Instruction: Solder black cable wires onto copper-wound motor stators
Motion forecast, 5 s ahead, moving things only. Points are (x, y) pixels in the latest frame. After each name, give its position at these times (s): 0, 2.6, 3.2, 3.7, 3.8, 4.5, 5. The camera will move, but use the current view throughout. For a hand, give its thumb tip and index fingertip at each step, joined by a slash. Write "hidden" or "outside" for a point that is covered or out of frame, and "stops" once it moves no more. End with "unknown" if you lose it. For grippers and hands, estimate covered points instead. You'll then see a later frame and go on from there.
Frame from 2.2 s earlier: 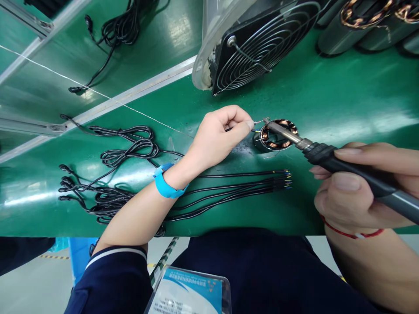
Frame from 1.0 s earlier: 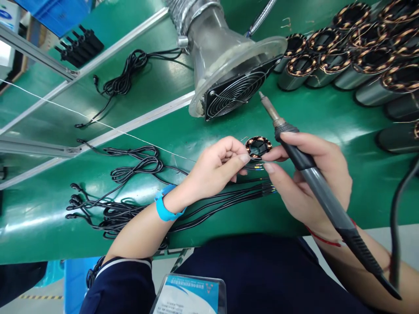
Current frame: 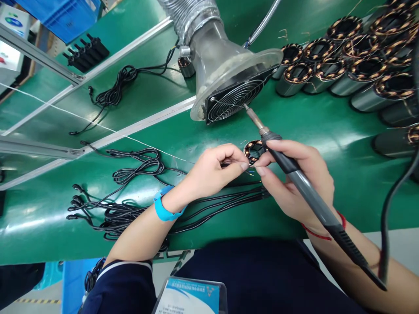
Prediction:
soldering iron: (298, 179) (305, 169) (273, 161) (286, 165) (300, 179) (304, 208) (303, 208)
thin silver solder wire: (124, 136) (136, 131) (121, 127) (120, 133) (122, 133) (137, 141) (138, 142)
left hand: (251, 165)/(244, 169) (234, 144)/(234, 149) (236, 147)/(235, 151) (230, 158)/(229, 163) stops
right hand: (257, 166)/(267, 140) (278, 168)/(290, 137) (244, 155)/(249, 129) (258, 157)/(265, 128) (265, 168)/(274, 141) (274, 193)/(271, 182) (274, 193)/(273, 180)

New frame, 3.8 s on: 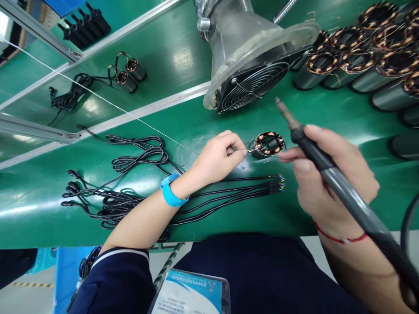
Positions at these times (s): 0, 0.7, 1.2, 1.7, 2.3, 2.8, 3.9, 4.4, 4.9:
soldering iron: (331, 173) (329, 204) (329, 204) (325, 169) (285, 160) (296, 157) (295, 163) (329, 172) (349, 212)
black power cable: (137, 154) (146, 154) (148, 155) (147, 154) (137, 154) (137, 154) (141, 155) (145, 157) (151, 156)
thin silver solder wire: (128, 113) (146, 124) (148, 125) (145, 122) (120, 109) (124, 87) (130, 114) (142, 119) (156, 123)
left hand: (243, 152)/(241, 156) (244, 152)/(243, 157) (244, 151)/(244, 157) (246, 152)/(246, 155) (248, 149)/(248, 156) (257, 156)/(262, 153) (244, 155)/(247, 161) (252, 156)/(250, 159) (255, 153)/(251, 158)
right hand: (286, 160)/(305, 129) (292, 188)/(292, 176) (291, 188)/(297, 173) (287, 158)/(300, 121) (259, 156)/(266, 129) (264, 154)/(277, 124) (266, 161)/(269, 133) (292, 160)/(309, 128) (318, 201)/(302, 187)

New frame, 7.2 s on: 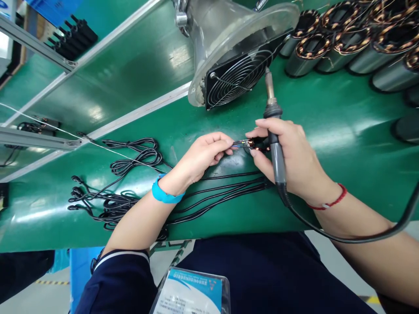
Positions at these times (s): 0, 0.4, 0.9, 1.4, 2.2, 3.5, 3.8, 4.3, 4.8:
soldering iron: (276, 150) (281, 157) (276, 150) (280, 152) (278, 153) (297, 152) (294, 154) (277, 158) (269, 162)
copper-wound motor stator: (259, 145) (259, 152) (255, 153) (258, 156) (257, 154) (176, 106) stops
black power cable: (136, 157) (136, 157) (135, 157) (137, 156) (133, 156) (146, 155) (132, 157) stops
thin silver solder wire: (111, 151) (111, 151) (111, 151) (111, 151) (111, 151) (111, 151) (70, 134) (76, 95) (100, 111)
left hand: (235, 142)/(233, 150) (247, 147)/(239, 148) (240, 145)/(235, 152) (250, 144)/(245, 148) (248, 154)/(243, 162) (141, 150)/(136, 157) (173, 163)/(165, 173) (235, 153)/(214, 166) (212, 135)/(199, 153)
right hand: (251, 152)/(249, 126) (253, 158)/(254, 129) (249, 147)/(250, 124) (252, 146)/(258, 120) (253, 147)/(254, 123) (267, 141)/(269, 115) (266, 143)/(265, 120) (248, 158)/(250, 132) (251, 157)/(240, 143)

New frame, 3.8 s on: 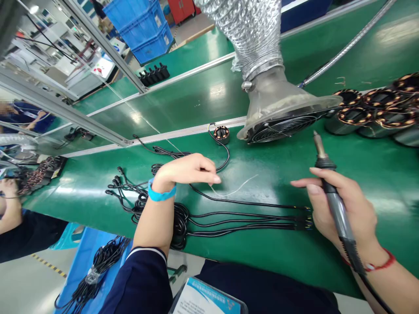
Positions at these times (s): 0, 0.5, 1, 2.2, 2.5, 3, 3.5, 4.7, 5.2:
soldering iron: (335, 202) (317, 201) (307, 203) outside outside (304, 210) (304, 195) (322, 198) (415, 225)
copper-wound motor stator: outside outside outside outside outside (279, 188) (285, 189) (299, 186) (305, 186)
black power cable: (216, 200) (216, 200) (216, 200) (216, 200) (216, 200) (216, 200) (216, 200) (206, 196) (205, 188)
thin silver solder wire: (170, 144) (179, 122) (185, 132) (175, 133) (169, 131) (169, 127) (178, 129) (184, 128) (180, 131)
left hand: (220, 179)/(207, 185) (273, 186)/(249, 192) (252, 165)/(238, 177) (265, 192)/(263, 197) (262, 190)/(263, 192) (265, 186)/(255, 191) (282, 178)/(267, 185) (271, 212)/(269, 207) (289, 205)/(268, 200)
right hand: (306, 185)/(308, 166) (285, 193)/(293, 173) (288, 194)/(281, 179) outside outside (282, 208)/(278, 195) (280, 195)/(281, 178) (293, 194)/(301, 170) (343, 196)/(371, 178)

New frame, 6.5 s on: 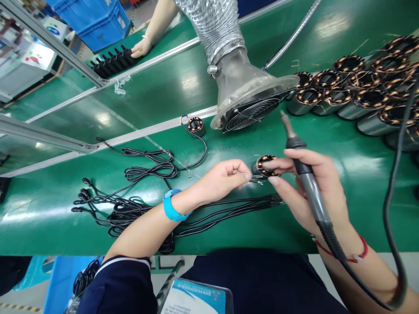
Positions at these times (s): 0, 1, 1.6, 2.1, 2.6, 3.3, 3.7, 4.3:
soldering iron: (309, 185) (325, 204) (325, 202) (325, 201) (297, 188) (283, 180) (280, 174) (333, 218)
thin silver solder wire: (137, 131) (148, 138) (150, 140) (150, 138) (144, 135) (145, 129) (146, 133) (151, 138)
left hand: (253, 175)/(248, 180) (240, 163)/(239, 168) (240, 162)/(239, 166) (241, 161)/(239, 166) (241, 162)/(240, 165) (243, 169)/(241, 173) (242, 169)/(240, 172) (245, 171)/(243, 174)
right hand: (271, 177)/(282, 153) (291, 192)/(288, 191) unknown

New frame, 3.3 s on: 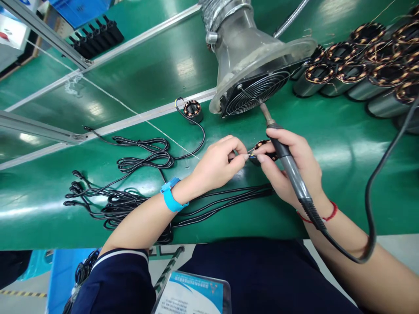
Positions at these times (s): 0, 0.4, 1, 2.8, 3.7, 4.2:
soldering iron: (289, 166) (286, 160) (348, 204) hidden (293, 172) (302, 181)
thin silver solder wire: (134, 113) (137, 118) (145, 125) (146, 128) (145, 98) (143, 117)
left hand: (244, 156)/(243, 160) (244, 156)/(241, 159) (247, 158)/(244, 161) (247, 158)/(246, 160) (259, 162)/(261, 164) (241, 158)/(245, 162)
right hand: (260, 156)/(267, 130) (261, 151)/(262, 129) (307, 189)/(314, 172) unknown

